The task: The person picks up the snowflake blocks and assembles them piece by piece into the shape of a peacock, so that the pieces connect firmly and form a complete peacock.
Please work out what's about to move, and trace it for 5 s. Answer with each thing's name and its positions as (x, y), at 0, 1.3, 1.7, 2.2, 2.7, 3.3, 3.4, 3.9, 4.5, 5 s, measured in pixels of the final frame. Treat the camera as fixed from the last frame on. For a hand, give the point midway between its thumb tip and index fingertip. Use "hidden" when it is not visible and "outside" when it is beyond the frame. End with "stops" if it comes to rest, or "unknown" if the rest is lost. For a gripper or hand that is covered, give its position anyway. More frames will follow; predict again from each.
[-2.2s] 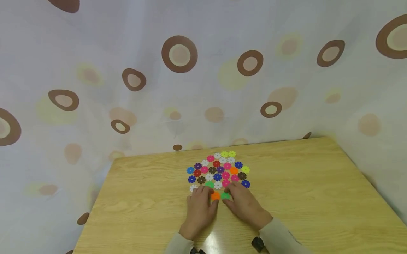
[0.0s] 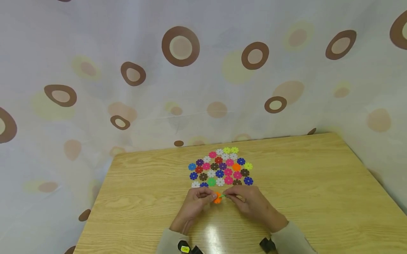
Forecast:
orange snowflake block: (218, 198) (227, 195) (226, 196) (225, 195) (224, 194) (223, 199) (223, 199) (223, 200) (228, 198) (227, 197)
green snowflake block: (223, 196) (222, 191) stops
pink snowflake block: (228, 181) (228, 181) (230, 184) (232, 188) (229, 185) (228, 192) (228, 193) (227, 193) (228, 190) (228, 189)
brown snowflake block: (237, 183) hidden hidden hidden hidden hidden hidden hidden (242, 186) (238, 193)
left hand: (222, 194) (230, 195) (229, 194) (228, 193) (227, 193) (225, 194) (226, 195) stops
right hand: (230, 193) (236, 179) (232, 183) (233, 185) (234, 184) (233, 191) (232, 192) (232, 190) (243, 184) (241, 189)

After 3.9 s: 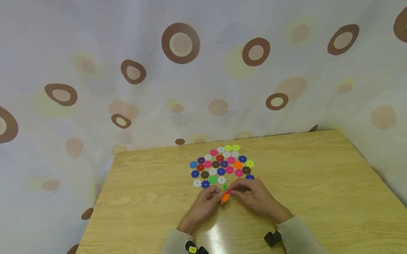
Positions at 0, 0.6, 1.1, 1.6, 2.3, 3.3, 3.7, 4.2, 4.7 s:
pink snowflake block: (228, 190) (230, 188) (229, 187) (228, 186) (230, 189) (228, 185) (225, 184) stops
brown snowflake block: hidden (243, 184) (239, 191) (235, 190) (233, 193) (233, 188) (230, 186) stops
dark blue snowflake block: (250, 177) (250, 177) (250, 177) (250, 177) (250, 177) (252, 184) (239, 188) (232, 188) (229, 190)
right hand: (233, 188) (245, 182) (243, 187) (240, 189) (237, 192) (253, 183) (245, 187) (237, 189) (234, 192)

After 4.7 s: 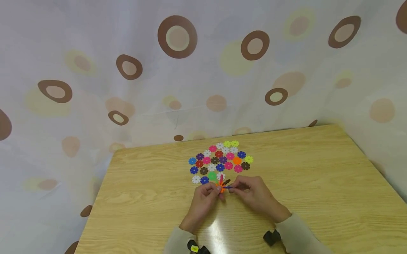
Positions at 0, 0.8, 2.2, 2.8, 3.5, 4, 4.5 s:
dark blue snowflake block: (228, 187) (229, 186) (237, 182) (238, 183) (237, 184) stops
dark blue snowflake block: (204, 180) (204, 180) (204, 180) (204, 181) (215, 188) (217, 188) (219, 189)
left hand: (225, 188) (227, 188) (230, 187) (209, 180) (220, 187) stops
right hand: (233, 189) (235, 186) (233, 179) stops

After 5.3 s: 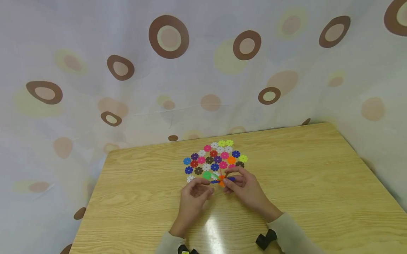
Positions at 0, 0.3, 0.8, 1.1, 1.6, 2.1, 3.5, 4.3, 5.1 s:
orange snowflake block: (222, 181) (218, 184) (210, 184) (210, 185) (210, 186) (211, 186) (210, 186) (211, 188) (209, 185)
green snowflake block: (215, 176) (212, 180) (205, 181) (205, 181) (204, 184) (204, 184) (203, 185) (203, 186) (203, 182)
pink snowflake block: (220, 173) (216, 176) (210, 178) (210, 178) (209, 181) (209, 181) (208, 181) (208, 184) (208, 179)
brown snowflake block: (226, 175) (222, 178) (215, 180) stops
dark blue snowflake block: (231, 179) (227, 184) (218, 186) stops
dark blue snowflake block: (214, 182) (210, 186) (202, 188) (203, 189) (203, 191) (203, 190) (203, 191) (203, 193) (201, 188)
pink snowflake block: (231, 167) (231, 167) (231, 167) (232, 168) (237, 186) (227, 184) (224, 184) stops
right hand: (228, 175) (225, 180) (230, 174) (236, 170) (238, 182) (233, 183) (231, 185) stops

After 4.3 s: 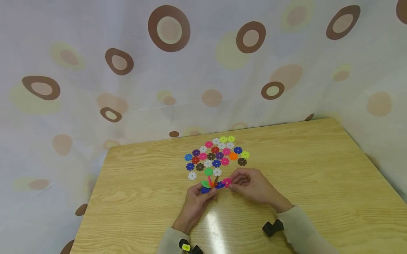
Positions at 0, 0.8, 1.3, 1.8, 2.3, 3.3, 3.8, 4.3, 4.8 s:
pink snowflake block: (227, 182) (226, 183) (226, 183) (226, 184) (229, 187) (230, 189) stops
brown snowflake block: (242, 162) (242, 162) (242, 162) (247, 174) (229, 173) (224, 177) (224, 179) stops
right hand: (233, 184) (232, 182) (243, 164) (247, 174) (234, 171) (230, 174) (229, 176) (229, 171) (244, 159)

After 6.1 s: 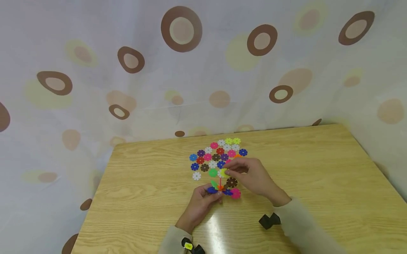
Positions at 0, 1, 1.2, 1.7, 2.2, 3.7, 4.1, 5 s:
pink snowflake block: (220, 181) (221, 186) (220, 184) (222, 182) (223, 183) (227, 188) (227, 188) hidden
brown snowflake block: (226, 186) (228, 187) (227, 186) (227, 186) (227, 188) (231, 192) (231, 193) hidden
pink snowflake block: (236, 193) (237, 195) (236, 194) (235, 194) (234, 198) (234, 203) stops
brown snowflake block: (232, 182) hidden hidden (233, 182) (233, 186) (238, 192) (238, 194) hidden
yellow snowflake block: (225, 173) (221, 179) (220, 177) (222, 175) (224, 177) (232, 185) (232, 186) hidden
dark blue snowflake block: (243, 152) (243, 152) (243, 152) (243, 155) (245, 163) (219, 177) (220, 178) hidden
orange snowflake block: (238, 157) (238, 157) (238, 157) (237, 159) (236, 165) stops
right hand: (229, 169) (226, 177) (226, 171) (243, 156) (244, 163) (223, 175) (225, 176) (222, 179)

